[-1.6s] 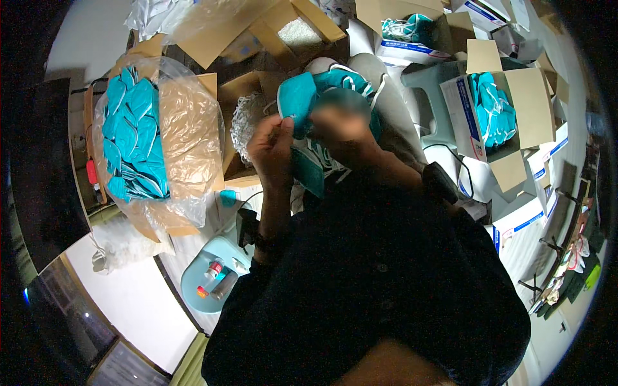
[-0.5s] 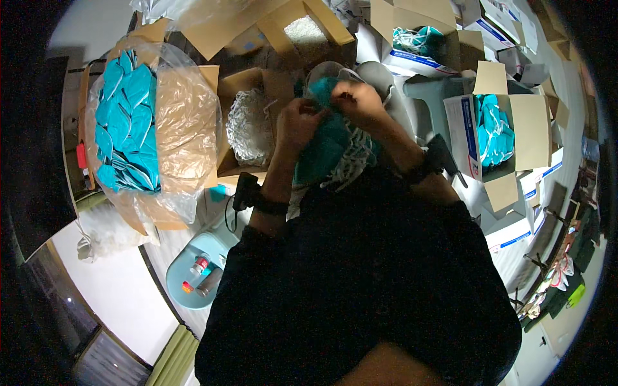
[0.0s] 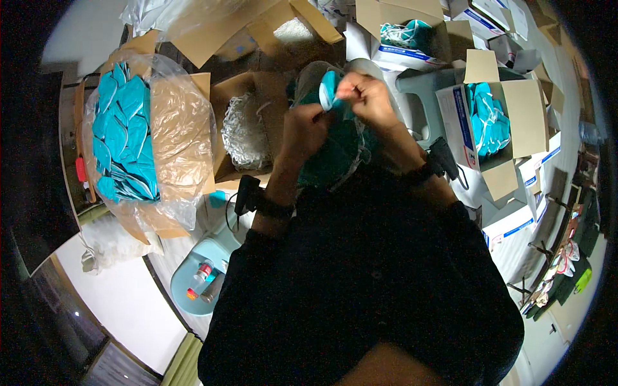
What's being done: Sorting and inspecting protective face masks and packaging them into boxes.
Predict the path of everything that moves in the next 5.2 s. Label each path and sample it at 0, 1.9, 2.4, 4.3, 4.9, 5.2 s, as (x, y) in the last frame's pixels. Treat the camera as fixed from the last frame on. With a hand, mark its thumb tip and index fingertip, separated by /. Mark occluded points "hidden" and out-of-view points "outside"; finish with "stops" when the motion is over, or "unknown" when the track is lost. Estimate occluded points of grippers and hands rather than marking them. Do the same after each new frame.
teal face mask: (328, 91) (323, 92) (294, 79) hidden hidden hidden
teal face mask: hidden hidden hidden (310, 105) (326, 96) (287, 101)
stack of teal face masks: (328, 154) (330, 159) (296, 161) (300, 156) (324, 161) (293, 171)
left hand: (333, 116)/(326, 114) (322, 120)/(316, 117) (287, 112)/(292, 108) (312, 105)/(306, 110) (325, 116)/(316, 116) (277, 122)/(276, 126)
right hand: (340, 92)/(342, 91) (333, 105)/(337, 101) (320, 113)/(322, 103) (325, 119)/(329, 111) (342, 101)/(337, 105) (346, 102)/(346, 97)

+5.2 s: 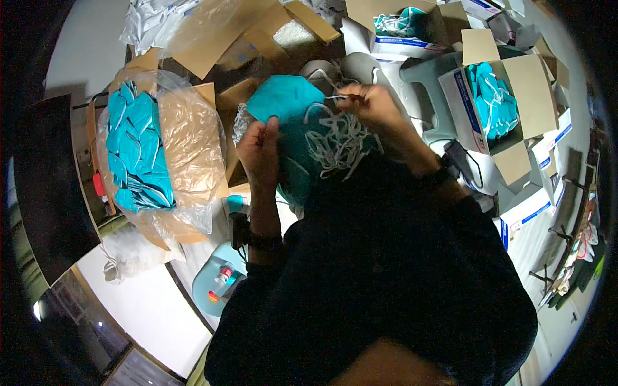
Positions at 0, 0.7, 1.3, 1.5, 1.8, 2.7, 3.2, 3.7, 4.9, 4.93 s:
teal face mask: (285, 102) (297, 97) (331, 96) (328, 98) (324, 92) (334, 119) (321, 100) (326, 111) (286, 108) (283, 108)
stack of teal face masks: (297, 169) (329, 173) (308, 175) (317, 177) (330, 166) (331, 174) (321, 165) (331, 177) (300, 160) (300, 157)
left hand: (277, 123)/(277, 127) (315, 119)/(318, 123) (305, 121)/(309, 134) (323, 125)/(308, 122) (323, 120)/(313, 120) (341, 121)/(333, 128) (313, 107)/(309, 125) (319, 125)/(310, 133) (267, 121)/(266, 121) (266, 121)/(265, 120)
right hand: (343, 97)/(343, 91) (333, 99)/(337, 103) (344, 94)/(337, 89) (340, 94)/(334, 89) (339, 89)/(337, 87) (353, 85)/(346, 98) (338, 101)/(336, 83) (357, 92)/(359, 93) (315, 147)/(319, 147) (316, 147)/(320, 147)

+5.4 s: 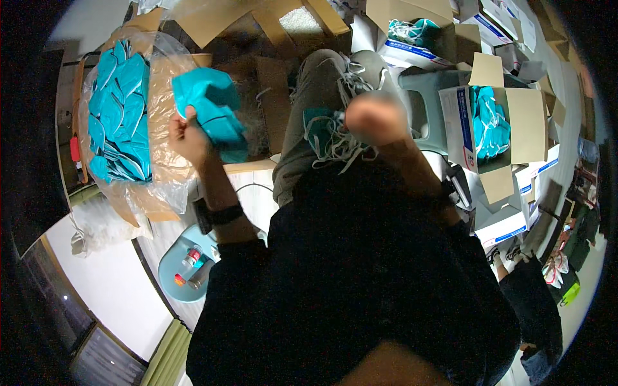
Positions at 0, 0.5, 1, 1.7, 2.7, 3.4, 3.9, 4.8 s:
teal face mask: (321, 127) (325, 131) (328, 96) (351, 104) (336, 92) (340, 104) (353, 107) (326, 113)
stack of teal face masks: (222, 132) (268, 152) (276, 178) (286, 166) (309, 170) (306, 167) (281, 159) (286, 172)
left hand: (201, 106)/(199, 104) (252, 112)/(260, 119) (297, 125)/(297, 113) (300, 114)/(293, 103) (322, 109)/(308, 97) (315, 112)/(310, 105) (298, 114)/(293, 98) (307, 134)/(307, 131)
right hand: (345, 122)/(345, 123) (319, 107)/(313, 102) (347, 72)/(343, 70) (361, 73)/(358, 69) (363, 73)/(362, 68) (360, 81)/(357, 77) (369, 75)/(366, 70) (340, 98)/(342, 95)

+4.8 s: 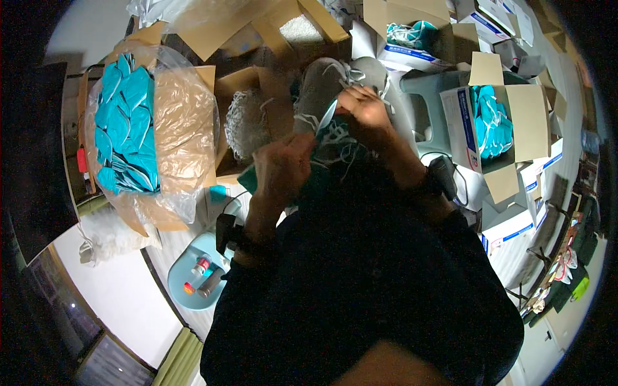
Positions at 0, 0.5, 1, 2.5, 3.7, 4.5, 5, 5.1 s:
teal face mask: (326, 124) (320, 157) (315, 173) (281, 105) (261, 107) hidden hidden hidden
stack of teal face masks: (290, 183) (239, 195) (231, 181) (292, 179) (259, 158) (129, 173) (125, 172) (131, 175)
bunch of white elastic straps: (348, 137) (348, 137) (348, 137) (348, 137) (348, 137) (348, 137) (348, 137) (308, 119)
left hand: (308, 145)/(308, 142) (276, 166)/(289, 155) (293, 187)/(298, 175) (260, 132)/(264, 129) (257, 126)/(248, 114) (149, 162)/(150, 163) (154, 161)/(140, 167) (159, 154)/(143, 157)
right hand: (340, 107)/(341, 104) (335, 122)/(316, 109) (356, 118)/(359, 120) (316, 141)/(315, 139) (312, 129)/(307, 112) (383, 106)/(380, 96) (355, 148)/(345, 103) (351, 141)/(340, 109)

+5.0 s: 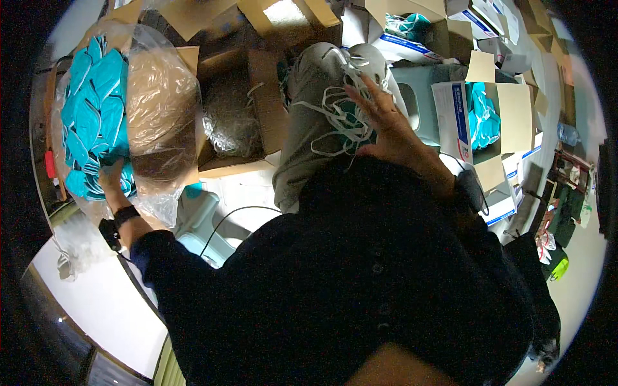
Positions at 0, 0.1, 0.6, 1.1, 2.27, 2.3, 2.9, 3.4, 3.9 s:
teal face mask: (350, 121) (353, 118) (365, 110) (357, 125) (380, 148) (376, 147) (341, 121) (337, 114) (350, 125)
bunch of white elastic straps: (348, 111) (344, 107) (353, 80) (349, 82) (398, 96) stops
left hand: (123, 162)/(107, 169) (129, 153)/(111, 157) (353, 145)/(361, 127) (340, 128)/(328, 108) (339, 146)/(337, 138) (334, 142)/(330, 135) (317, 122)/(313, 121) (292, 109)/(288, 113) (332, 114)/(328, 108)
right hand: (359, 138)/(354, 91) (354, 130)/(344, 97) (359, 86)/(356, 86) (355, 92)/(352, 91) (355, 115)/(357, 112) (357, 114)/(359, 110) (336, 129)/(332, 118) (342, 144)/(343, 142) (355, 109)/(359, 101)

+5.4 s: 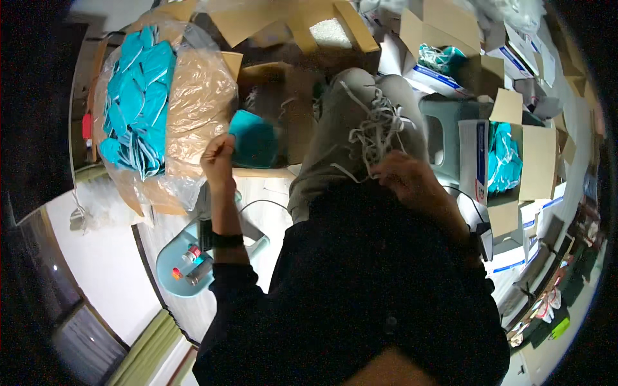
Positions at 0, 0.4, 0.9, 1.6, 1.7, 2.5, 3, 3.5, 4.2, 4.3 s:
teal face mask: (254, 138) (126, 143) (132, 141) (132, 141) (132, 141) hidden hidden hidden hidden hidden
bunch of white elastic straps: (377, 130) (357, 138) (344, 124) (301, 117) (279, 109) hidden hidden hidden hidden hidden
bunch of teal masks with straps: (441, 59) (441, 59) (441, 59) (441, 59) (441, 59) (443, 67) (449, 76) (449, 45) (384, 134) (381, 130)
left hand: (235, 140)/(232, 134) (125, 163)/(127, 158) (255, 136)/(257, 131) (306, 142)/(301, 132) (325, 120)/(318, 106) (349, 84)/(344, 64) (343, 80)/(337, 64) (365, 76)/(358, 60) (362, 99)/(353, 97) (355, 93)/(350, 91)
right hand: (386, 173)/(381, 165) (340, 160)/(353, 110) (342, 147)/(340, 136) (332, 111)/(328, 102) (374, 89)/(371, 84) (415, 69)/(433, 62) (428, 76)/(435, 68) (447, 54)/(450, 48) (376, 192)/(370, 150) (385, 180)/(379, 149)

